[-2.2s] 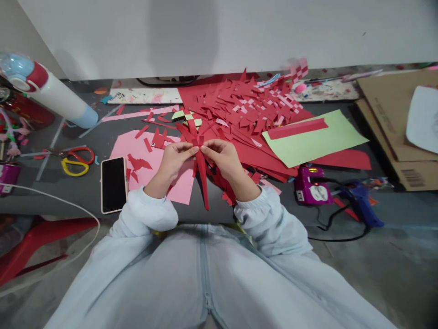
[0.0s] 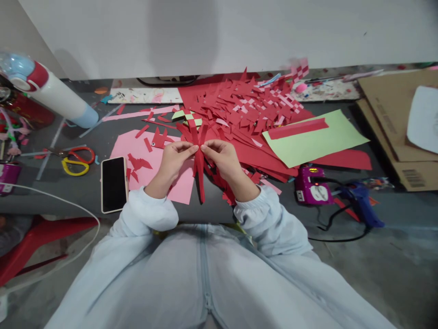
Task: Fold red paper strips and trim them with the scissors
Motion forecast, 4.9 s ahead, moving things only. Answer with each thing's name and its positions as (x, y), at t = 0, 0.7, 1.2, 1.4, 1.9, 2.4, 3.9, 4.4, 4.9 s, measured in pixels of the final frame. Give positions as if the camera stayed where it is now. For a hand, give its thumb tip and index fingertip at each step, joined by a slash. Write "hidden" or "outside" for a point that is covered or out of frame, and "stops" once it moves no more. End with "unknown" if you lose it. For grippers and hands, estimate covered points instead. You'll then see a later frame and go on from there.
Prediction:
red paper strip: (201, 160) (201, 156) (204, 157) (202, 156) (202, 155) (200, 154) (199, 149) stops

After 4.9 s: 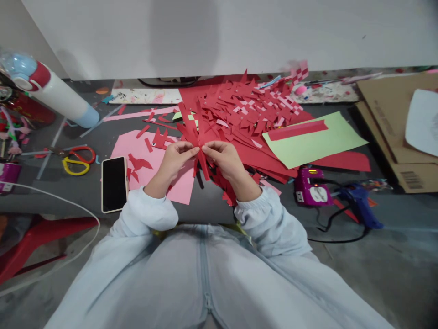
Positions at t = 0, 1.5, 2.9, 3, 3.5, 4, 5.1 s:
red paper strip: (198, 146) (196, 142) (195, 141) stops

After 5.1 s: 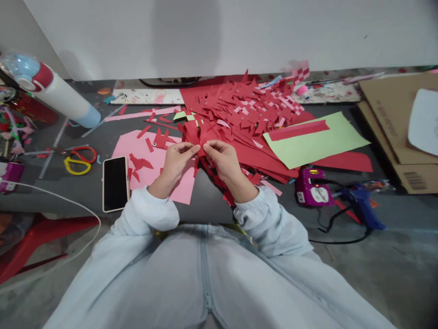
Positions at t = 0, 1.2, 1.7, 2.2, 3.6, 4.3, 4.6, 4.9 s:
red paper strip: (194, 138) (193, 137) (192, 136) (192, 136) (191, 138) (199, 152) (192, 150) (193, 149)
left hand: (202, 147)/(197, 151) (204, 149)/(198, 152) (202, 147)/(197, 151) (202, 147)/(198, 151) (205, 154)/(198, 158) (203, 146)/(200, 157) (188, 135)/(189, 141) (188, 134)/(189, 143)
right hand: (202, 145)/(205, 146) (202, 146)/(203, 150) (203, 145)/(205, 148) (203, 144)/(206, 147) (217, 142)/(222, 139) (202, 155)/(204, 153) (202, 162)/(196, 160) (201, 158)/(202, 160)

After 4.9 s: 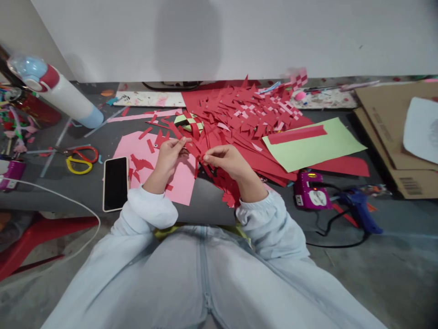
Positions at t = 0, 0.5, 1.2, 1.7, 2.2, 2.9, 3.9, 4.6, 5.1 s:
red paper strip: (194, 151) (199, 149) (201, 150) (205, 156) (207, 157) (207, 158) (212, 151) (211, 146) (213, 143)
left hand: (189, 136)/(190, 144) (200, 148)/(200, 159) (208, 152)/(195, 168) (214, 167)/(200, 175) (212, 167)/(201, 176) (213, 170)/(201, 176) (214, 162)/(207, 168) (207, 156)/(203, 159) (202, 151)/(199, 156)
right hand: (202, 160)/(203, 161) (201, 152)/(202, 157) (203, 149)/(207, 151) (205, 148)/(211, 155) (205, 149)/(211, 154) (205, 151)/(213, 153) (218, 140)/(224, 149) (224, 134)/(230, 146) (229, 131)/(232, 140)

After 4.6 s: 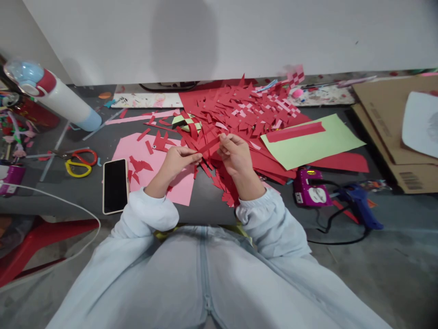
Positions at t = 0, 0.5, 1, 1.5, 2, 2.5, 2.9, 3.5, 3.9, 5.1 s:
red paper strip: (209, 146) (210, 143) (206, 141) (204, 143) (186, 169) (182, 173) stops
left hand: (205, 156)/(201, 159) (200, 152)/(197, 156) (193, 148)/(195, 144) (197, 145)/(194, 151) (180, 160)/(175, 163) (178, 151)/(179, 146) (184, 155)/(185, 163) (192, 147)/(186, 155) (185, 139)/(180, 147) (198, 149)/(191, 155)
right hand: (221, 134)/(227, 146) (226, 131)/(230, 140) (220, 134)/(219, 136) (215, 140)/(220, 136) (215, 140)/(220, 138) (200, 156)/(202, 155) (197, 162)/(201, 162) (192, 169)/(192, 166) (195, 171)/(193, 170) (195, 155)/(199, 156)

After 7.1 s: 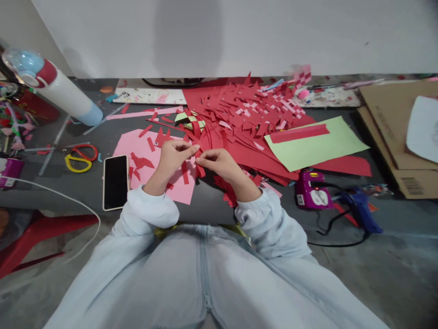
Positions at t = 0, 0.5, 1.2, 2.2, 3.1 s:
red paper strip: (198, 154) (198, 154) (193, 151) (191, 151) (194, 145)
left hand: (201, 147)/(193, 155) (202, 144)/(195, 155) (193, 137)/(186, 145) (186, 132)/(180, 144) (186, 145)/(189, 145)
right hand: (193, 161)/(198, 165) (195, 161)/(197, 165) (193, 165)/(196, 169) (195, 167)/(203, 170) (205, 157)/(208, 155)

